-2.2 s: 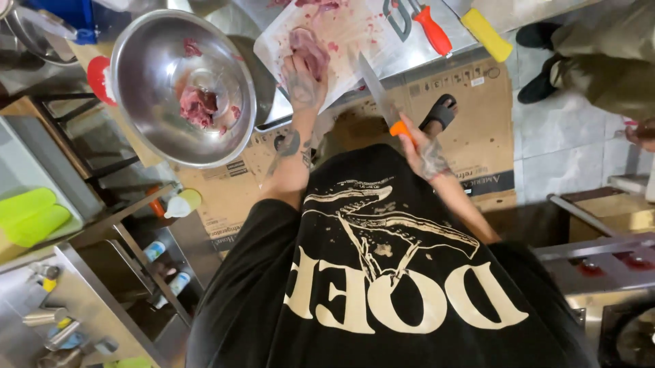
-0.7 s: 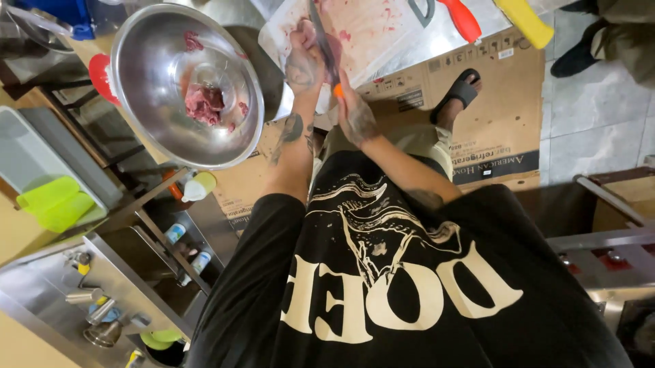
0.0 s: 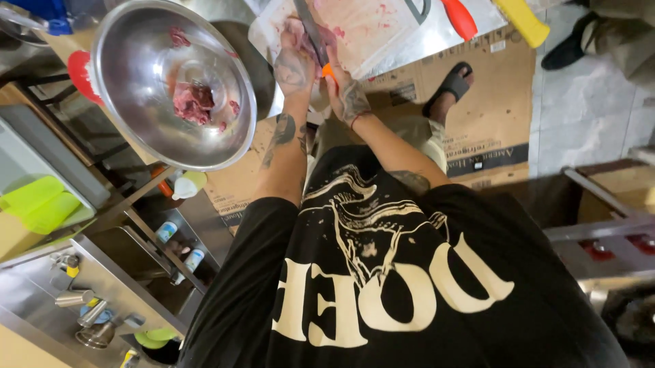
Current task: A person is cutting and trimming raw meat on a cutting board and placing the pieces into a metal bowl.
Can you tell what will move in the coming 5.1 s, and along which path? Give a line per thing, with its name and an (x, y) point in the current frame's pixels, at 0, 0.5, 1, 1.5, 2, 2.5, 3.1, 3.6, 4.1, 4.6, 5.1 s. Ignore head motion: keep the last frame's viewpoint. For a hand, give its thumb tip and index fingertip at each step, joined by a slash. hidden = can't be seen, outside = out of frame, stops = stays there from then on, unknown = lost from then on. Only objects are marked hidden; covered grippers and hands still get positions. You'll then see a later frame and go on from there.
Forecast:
orange-handled knife: (317, 46) (322, 59) (431, 97) (419, 82) (354, 62) (350, 43) (351, 43) (360, 54) (369, 77) (362, 89) (351, 66)
large slab of raw meat: (312, 39) (314, 42) (311, 49) (344, 46) (344, 35) (339, 24) (347, 28) (349, 26) (347, 34) (338, 28) (341, 31)
left hand: (299, 48)/(294, 43) (293, 52)/(285, 37) (288, 49)/(279, 49) (312, 39)/(309, 43) (335, 37)/(322, 5) (336, 38)/(321, 3) (331, 38)/(320, 3) (329, 41)/(319, 4) (328, 41)/(318, 3) (325, 45)/(307, 11) (326, 44)/(308, 9)
right hand: (332, 78)/(332, 50) (341, 92)/(336, 63) (429, 129)/(440, 103) (424, 116)/(434, 85) (369, 93)/(369, 68) (366, 80)/(366, 50) (366, 75)/(367, 46) (374, 90)/(373, 61) (391, 114)/(387, 87) (385, 124)/(383, 98) (368, 99)/(366, 69)

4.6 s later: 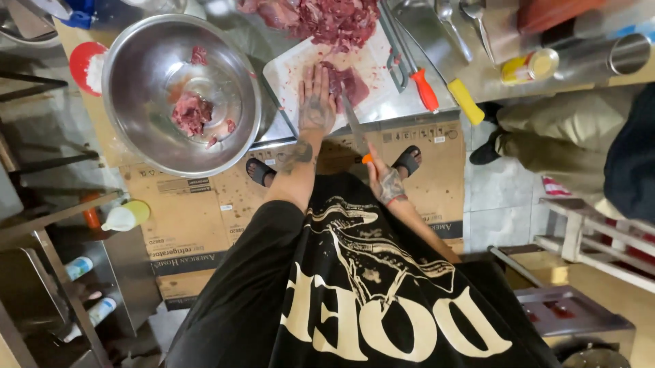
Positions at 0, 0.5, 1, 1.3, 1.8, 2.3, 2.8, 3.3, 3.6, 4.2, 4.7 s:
orange-handled knife: (357, 133) (349, 115) (349, 103) (352, 115) (354, 122) (358, 139) (351, 123) (343, 102) (329, 89) (326, 144) (411, 158)
large slab of raw meat: (344, 86) (346, 89) (347, 81) (346, 92) (348, 91) (342, 90) (342, 90) (343, 81) (332, 76) (290, 89) (343, 97)
left hand: (330, 96)/(324, 68) (331, 96)/(324, 67) (332, 95)/(324, 62) (333, 101)/(328, 66) (329, 95)/(325, 63) (324, 91)/(316, 62) (328, 91)/(323, 77) (329, 99)/(324, 86) (325, 98)/(321, 87) (365, 114)/(366, 99) (400, 153)/(408, 140)
right hand: (372, 164)/(372, 143) (359, 143)/(361, 119) (353, 136)/(358, 113) (360, 138)/(362, 118) (360, 148)/(364, 124) (374, 165)/(372, 143) (359, 146)/(357, 123) (349, 130)/(350, 107) (340, 89)/(337, 89) (339, 165)/(337, 150) (399, 183)/(412, 164)

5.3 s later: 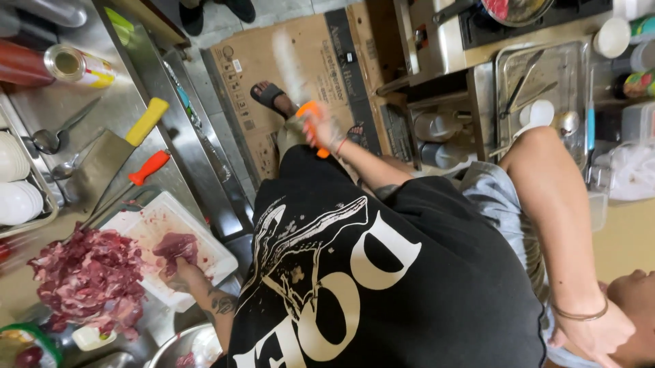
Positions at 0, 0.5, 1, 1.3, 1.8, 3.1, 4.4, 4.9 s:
orange-handled knife: (299, 90) (448, 44) (371, 41) (324, 40) (222, 141) (199, 208) (201, 136) (197, 156)
large slab of raw meat: (177, 250) (179, 245) (175, 242) (178, 242) (171, 235) (167, 219) (120, 183) (120, 183)
oblong piece of raw meat: hidden hidden hidden hidden hidden hidden (152, 236) (173, 257)
left hand: (199, 228)/(185, 225) (183, 252)/(168, 252) (188, 249)/(176, 252) (199, 252)/(188, 253) (181, 232)/(177, 227) (188, 226)/(174, 233) (143, 231)/(152, 252) (175, 260)/(179, 255)
right hand: (309, 112)/(306, 126) (442, 49)/(434, 49) (369, 52)/(362, 53) (325, 55)/(320, 57) (240, 144)/(237, 142) (220, 189)/(200, 202) (229, 140)/(206, 123) (223, 153)/(198, 148)

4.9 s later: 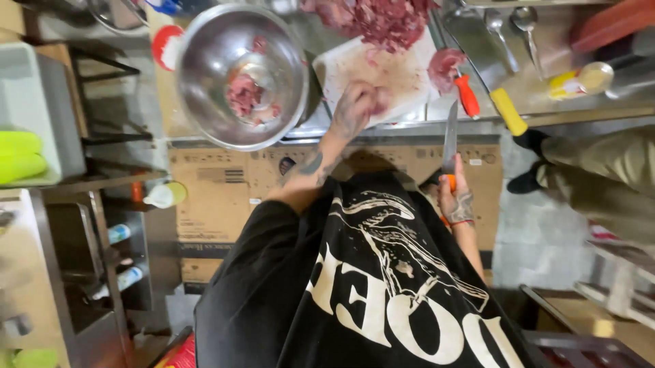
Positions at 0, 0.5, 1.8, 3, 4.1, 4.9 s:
orange-handled knife: (449, 151) (433, 131) (356, 113) (381, 107) (388, 125) (412, 130)
oblong piece of raw meat: (375, 100) (370, 101) (356, 94) (373, 80) (379, 103) (409, 84)
small piece of raw meat: hidden hidden hidden (356, 93) (341, 81) (367, 91)
left hand: (373, 103)/(372, 104) (355, 90)/(357, 90) (340, 101)/(340, 94) (338, 103)/(339, 100) (344, 76)/(344, 66) (356, 101)/(360, 82)
right hand: (443, 174)/(456, 154) (433, 159)/(444, 134) (365, 139)/(369, 116) (391, 139)/(393, 113) (399, 150)/(399, 125) (416, 155)/(420, 134)

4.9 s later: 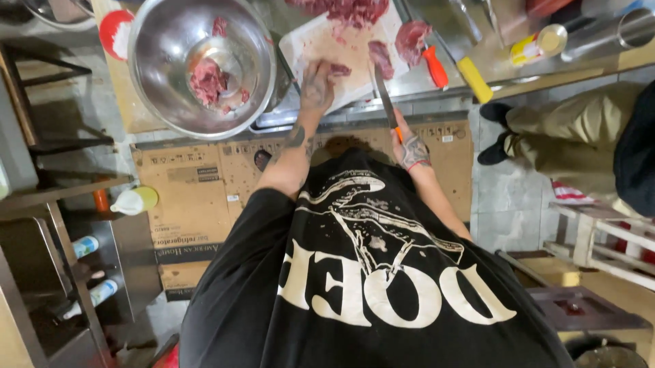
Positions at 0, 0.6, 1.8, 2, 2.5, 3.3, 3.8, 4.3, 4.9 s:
orange-handled knife: (387, 104) (379, 103) (351, 84) (354, 84) (348, 72) (347, 77) (361, 81) (380, 82) (370, 85)
small piece of raw meat: (338, 70) (335, 69) (342, 60) (344, 63) (341, 53) (332, 56) (346, 57) (348, 58) (361, 57)
left hand: (328, 81)/(330, 61) (322, 56)/(327, 56) (334, 70)/(335, 75) (334, 74)/(337, 73) (329, 70)/(331, 70) (332, 73)/(332, 63) (346, 78)/(347, 74) (339, 73)/(345, 66) (352, 80)/(354, 81)
right hand: (393, 130)/(394, 108) (383, 125)/(386, 102) (367, 110)/(360, 88) (372, 112)/(365, 89) (366, 103)/(355, 74) (365, 102)/(356, 75) (375, 105)/(372, 83) (388, 107)/(390, 83) (380, 111)/(381, 88)

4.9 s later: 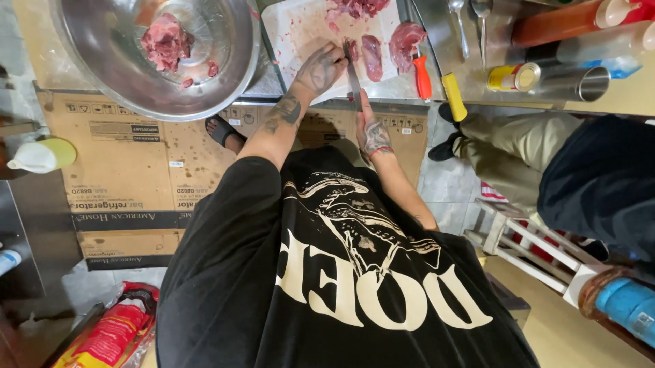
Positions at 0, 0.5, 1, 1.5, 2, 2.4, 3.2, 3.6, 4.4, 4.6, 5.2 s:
orange-handled knife: (354, 82) (371, 90) (371, 83) (352, 71) (354, 69) (355, 99) (417, 110) (357, 104) (337, 92) (338, 70) (371, 99)
small piece of raw meat: (350, 51) (352, 55) (354, 57) (355, 55) (357, 57) (353, 78) (350, 84) (338, 64) (312, 67) (295, 59) (326, 67)
left hand: (333, 68)/(335, 71) (335, 64)/(343, 62) (339, 60)/(340, 58) (342, 67)/(339, 60) (337, 61)/(334, 56) (291, 29)/(290, 28) (346, 92)/(353, 92) (330, 45)/(341, 56) (306, 42)/(315, 52) (301, 58)/(302, 58) (324, 84)/(321, 74)
right hand: (360, 112)/(364, 88) (376, 117)/(382, 93) (373, 111)/(380, 88) (369, 115)/(356, 92) (359, 101)/(364, 76) (363, 131)/(362, 109) (408, 134)/(424, 118) (366, 127)/(368, 105) (346, 112)/(347, 88) (345, 94)/(344, 76) (374, 119)/(378, 98)

